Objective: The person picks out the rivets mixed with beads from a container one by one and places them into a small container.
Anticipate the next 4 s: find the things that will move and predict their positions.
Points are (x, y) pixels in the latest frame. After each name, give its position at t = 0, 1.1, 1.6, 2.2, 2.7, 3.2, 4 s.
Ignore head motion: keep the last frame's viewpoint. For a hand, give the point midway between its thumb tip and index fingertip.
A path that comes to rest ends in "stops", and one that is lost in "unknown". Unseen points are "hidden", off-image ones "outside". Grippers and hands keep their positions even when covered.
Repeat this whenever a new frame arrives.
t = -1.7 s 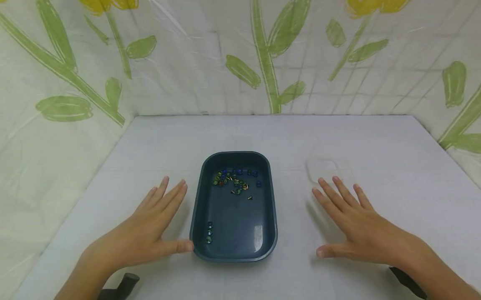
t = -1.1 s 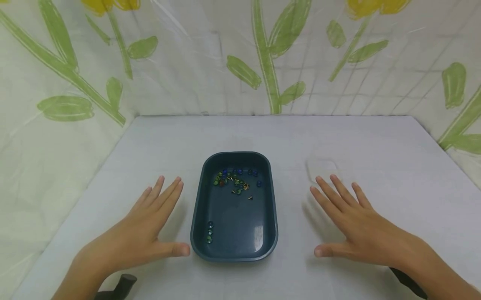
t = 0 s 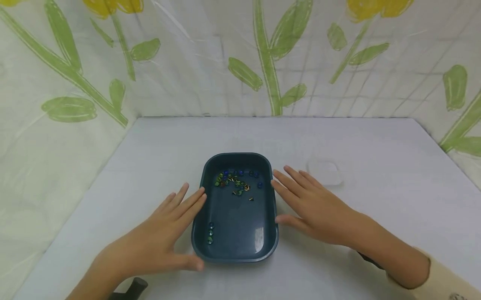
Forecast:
left hand: (202, 228) (226, 251) (231, 257) (229, 266) stops
right hand: (272, 201) (249, 207) (248, 203) (250, 201) (249, 201) (248, 200) (243, 201)

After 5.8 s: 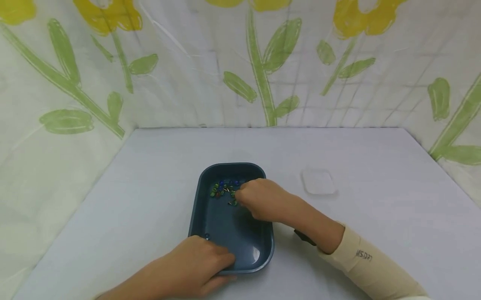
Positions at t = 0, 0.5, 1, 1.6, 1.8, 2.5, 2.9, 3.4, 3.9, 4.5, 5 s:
right hand: (242, 204) (244, 199) (246, 196) (249, 192) (251, 191) (254, 187) (258, 185) (264, 181) (267, 178) (272, 176) (275, 174)

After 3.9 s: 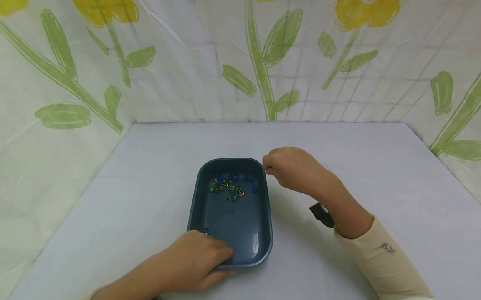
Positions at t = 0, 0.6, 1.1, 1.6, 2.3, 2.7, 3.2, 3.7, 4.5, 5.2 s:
right hand: (267, 174) (271, 172) (274, 170) (277, 168) (279, 167) (282, 166) (284, 164) (286, 163) (289, 162) (291, 161)

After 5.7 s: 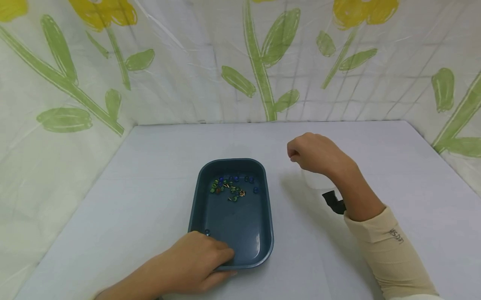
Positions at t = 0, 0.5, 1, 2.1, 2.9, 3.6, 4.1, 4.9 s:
right hand: (293, 160) (296, 158) (300, 158) (310, 156) (317, 155) (321, 156) (324, 151) (307, 156)

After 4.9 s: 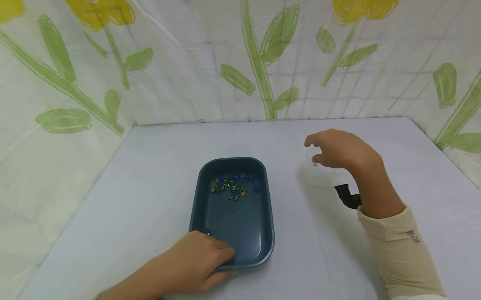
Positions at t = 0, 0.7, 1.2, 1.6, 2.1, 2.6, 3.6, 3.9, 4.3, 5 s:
right hand: (307, 155) (276, 162) (255, 169) (240, 191) (239, 203) (239, 206) (240, 210) (241, 212) stops

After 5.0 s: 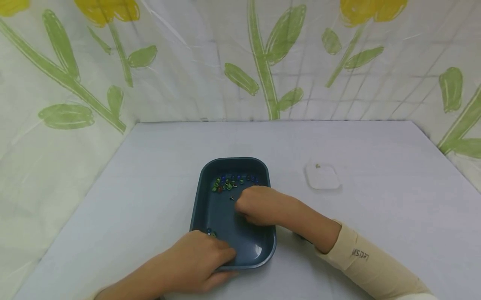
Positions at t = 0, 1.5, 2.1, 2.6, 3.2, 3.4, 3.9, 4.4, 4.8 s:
right hand: (241, 214) (258, 202) (268, 201) (276, 194) (278, 192) (281, 191) (285, 188) (289, 185) (291, 183)

